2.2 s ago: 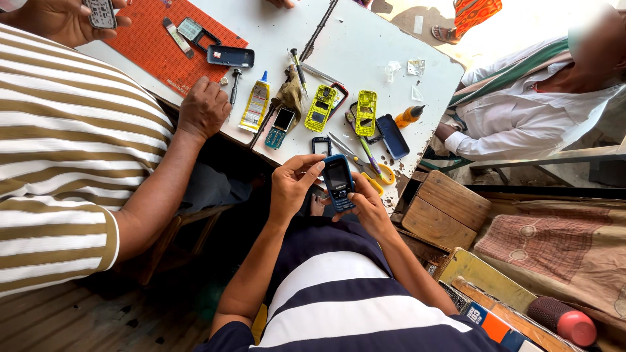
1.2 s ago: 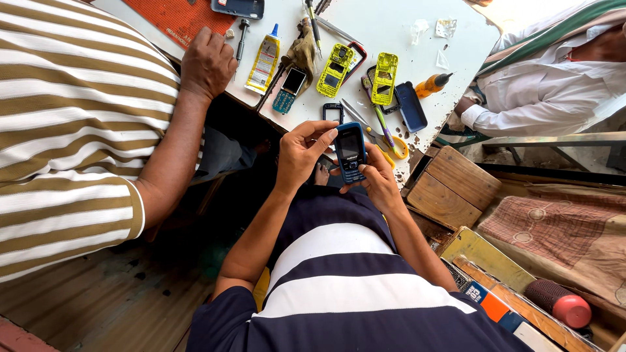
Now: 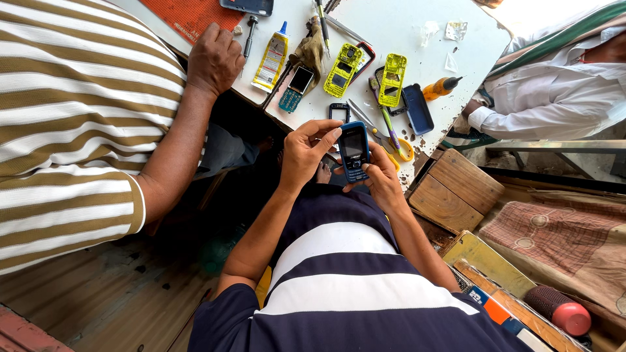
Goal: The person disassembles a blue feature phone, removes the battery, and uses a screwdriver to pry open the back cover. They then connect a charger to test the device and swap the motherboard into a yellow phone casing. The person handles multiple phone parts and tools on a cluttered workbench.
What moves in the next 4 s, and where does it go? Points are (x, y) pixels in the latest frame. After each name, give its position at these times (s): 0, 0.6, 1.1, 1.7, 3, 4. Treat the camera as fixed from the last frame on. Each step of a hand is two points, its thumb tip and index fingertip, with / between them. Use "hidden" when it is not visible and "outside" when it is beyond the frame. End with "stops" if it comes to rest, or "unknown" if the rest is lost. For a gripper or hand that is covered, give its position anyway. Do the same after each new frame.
blue feature phone: (354, 152) (354, 151) (348, 155) (348, 138) (340, 76) (344, 71)
left hand: (338, 131)/(341, 123) (338, 132)/(341, 123) (339, 133)/(338, 125) (333, 117)/(335, 107) (331, 42)/(336, 36) (340, 37)/(343, 32)
right hand: (366, 167)/(356, 140) (365, 166)/(355, 140) (358, 169)/(350, 145) (358, 162)/(364, 137) (389, 175)/(387, 168) (415, 162)/(413, 157)

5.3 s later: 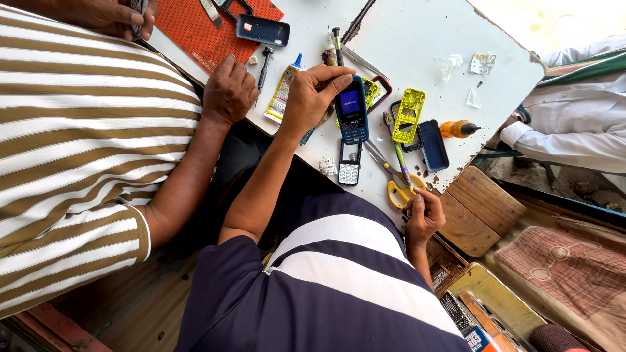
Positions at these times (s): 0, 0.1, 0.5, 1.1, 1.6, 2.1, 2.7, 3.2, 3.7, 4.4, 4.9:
blue feature phone: (351, 110) (351, 110) (351, 110) (351, 110) (350, 111) (351, 111) (351, 111) (352, 112) (351, 111) (361, 115) (362, 142)
left hand: (349, 79)/(354, 73) (350, 79)/(354, 74) (350, 79)/(354, 74) (350, 80)/(354, 75) (350, 81)/(354, 75) (350, 80)/(354, 76) (350, 81)/(355, 75) (351, 81)/(355, 75) (350, 80)/(354, 74) (357, 86)/(362, 80) (360, 108)/(362, 107)
right hand: (419, 194)/(416, 190) (418, 194)/(416, 190) (418, 194)/(416, 190) (418, 194)/(416, 190) (418, 195)/(416, 190) (419, 194)/(416, 190) (418, 195)/(415, 190) (417, 196)/(415, 191) (416, 195)/(414, 190) (421, 198)/(419, 193) (436, 217)/(435, 213)

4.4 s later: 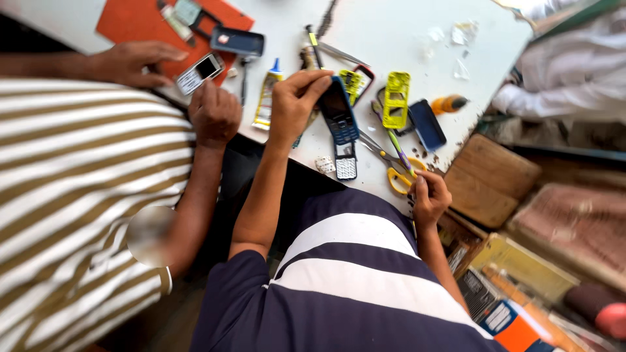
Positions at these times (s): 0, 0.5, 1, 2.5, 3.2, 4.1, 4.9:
blue feature phone: (337, 110) (347, 135) (385, 148) (380, 138) (387, 139) (387, 142) (394, 147)
white charging cable: hidden (553, 323) (553, 323) (600, 267) (550, 267) (509, 266) (477, 270)
left hand: (326, 81)/(330, 74) (337, 102)/(339, 100) (388, 114)/(389, 111) (373, 112)/(378, 103) (379, 114)/(381, 102) (379, 117)/(381, 106) (381, 123)/(384, 114)
right hand: (422, 176)/(419, 172) (442, 192)/(440, 187) (424, 256)/(430, 252) (412, 181)/(421, 176) (412, 181)/(420, 176) (411, 181)/(420, 175) (397, 184)/(414, 178)

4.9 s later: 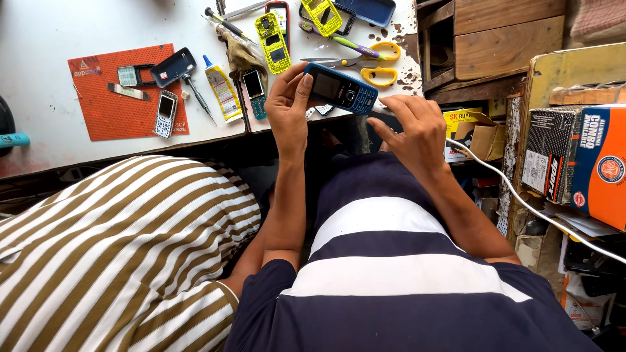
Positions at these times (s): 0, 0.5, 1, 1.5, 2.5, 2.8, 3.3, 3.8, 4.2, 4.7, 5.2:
blue feature phone: (341, 89) (347, 91) (353, 96) (381, 89) (399, 68) (398, 68) (400, 68) (399, 70) (392, 73) (363, 79) (349, 91)
white charging cable: (499, 173) (501, 171) (498, 178) (504, 189) stops
left hand: (308, 78)/(307, 65) (315, 81)/(313, 68) (324, 81)/(325, 66) (342, 88)/(347, 72) (323, 169)/(324, 179) (316, 145)/(318, 152) (317, 163)/(313, 152) (329, 224)/(324, 204) (328, 222)/(324, 218) (326, 220)/(322, 216) (324, 221)/(319, 215)
right hand: (372, 121)/(385, 103) (370, 121)/(386, 107) (371, 128)/(387, 93) (387, 109)/(384, 91) (399, 84)/(401, 69) (398, 84)/(400, 68) (400, 84)/(402, 69) (397, 86)/(399, 70) (389, 88)/(390, 71) (365, 95)/(369, 74) (354, 106)/(357, 79)

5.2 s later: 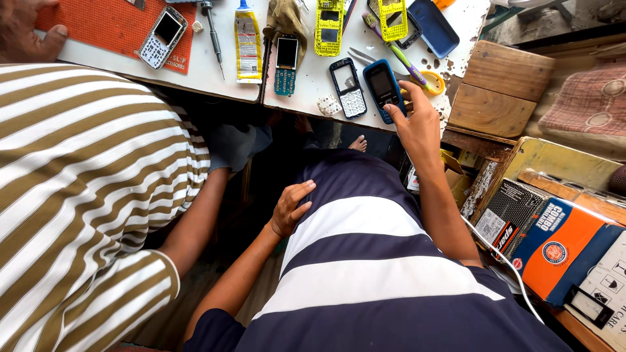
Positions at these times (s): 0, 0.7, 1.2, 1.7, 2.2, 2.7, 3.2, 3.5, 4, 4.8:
blue feature phone: (384, 91) (399, 86) stops
yellow phone casing: (329, 25) (329, 25) (329, 25) (334, 6) (406, 133) (414, 130) (431, 135) (440, 145) (439, 145) (407, 138)
phone motherboard with screen: (286, 66) (286, 66) (286, 66) (286, 66) (296, 57) (351, 136) (384, 156) (393, 160) (411, 198) (405, 139)
left hand: (310, 208)/(313, 201) (307, 210)/(309, 203) (302, 211)/(303, 201) (283, 130)/(266, 107) (306, 66)/(279, 35) (347, 144)/(357, 100) (364, 168)/(405, 128) (368, 171)/(416, 130) (384, 211)/(432, 165) (415, 155)/(411, 110)
right hand: (386, 107)/(401, 83) (403, 97)/(413, 85) (336, 50)/(353, 21) (326, 22)/outside (401, 130)/(416, 95) (438, 129)/(432, 97) (456, 135)/(456, 96) (467, 146)/(461, 106) (464, 149)/(454, 108) (416, 152)/(423, 107)

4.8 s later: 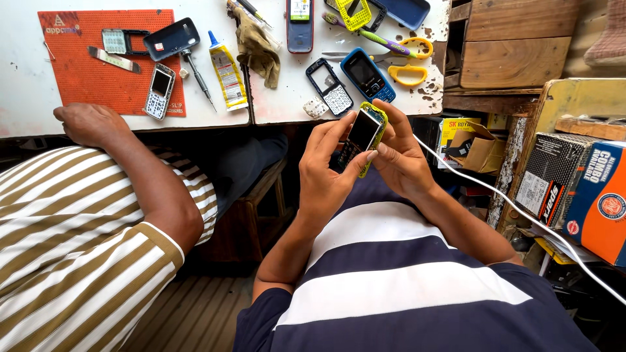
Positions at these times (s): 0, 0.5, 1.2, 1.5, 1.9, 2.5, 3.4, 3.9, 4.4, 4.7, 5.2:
yellow phone casing: (372, 135) (361, 132) (370, 129) (358, 127) (356, 131) (355, 145) (349, 168) (308, 144) (303, 145) (299, 144) (287, 147)
phone motherboard with screen: (358, 140) (356, 137) (369, 131) (357, 128) (356, 132) (355, 147) (349, 170) (310, 146) (305, 146) (301, 145) (290, 147)
left hand: (373, 153)/(353, 111) (369, 149)/(347, 111) (354, 148)/(341, 117) (348, 147)/(345, 123) (351, 150)/(342, 128) (348, 161)/(345, 134) (340, 181)/(341, 158) (310, 161)/(302, 140) (304, 160)/(296, 140) (301, 159)/(293, 140) (292, 160)/(281, 144)
right hand: (380, 147)/(379, 101) (385, 145)/(374, 102) (387, 143)/(382, 93) (372, 142)/(369, 100) (364, 143)/(361, 118) (375, 120)/(365, 114) (364, 141)/(356, 135) (396, 35)/(395, 15) (386, 22)/(384, 2) (385, 18)/(381, 1) (340, 65)/(336, 51)

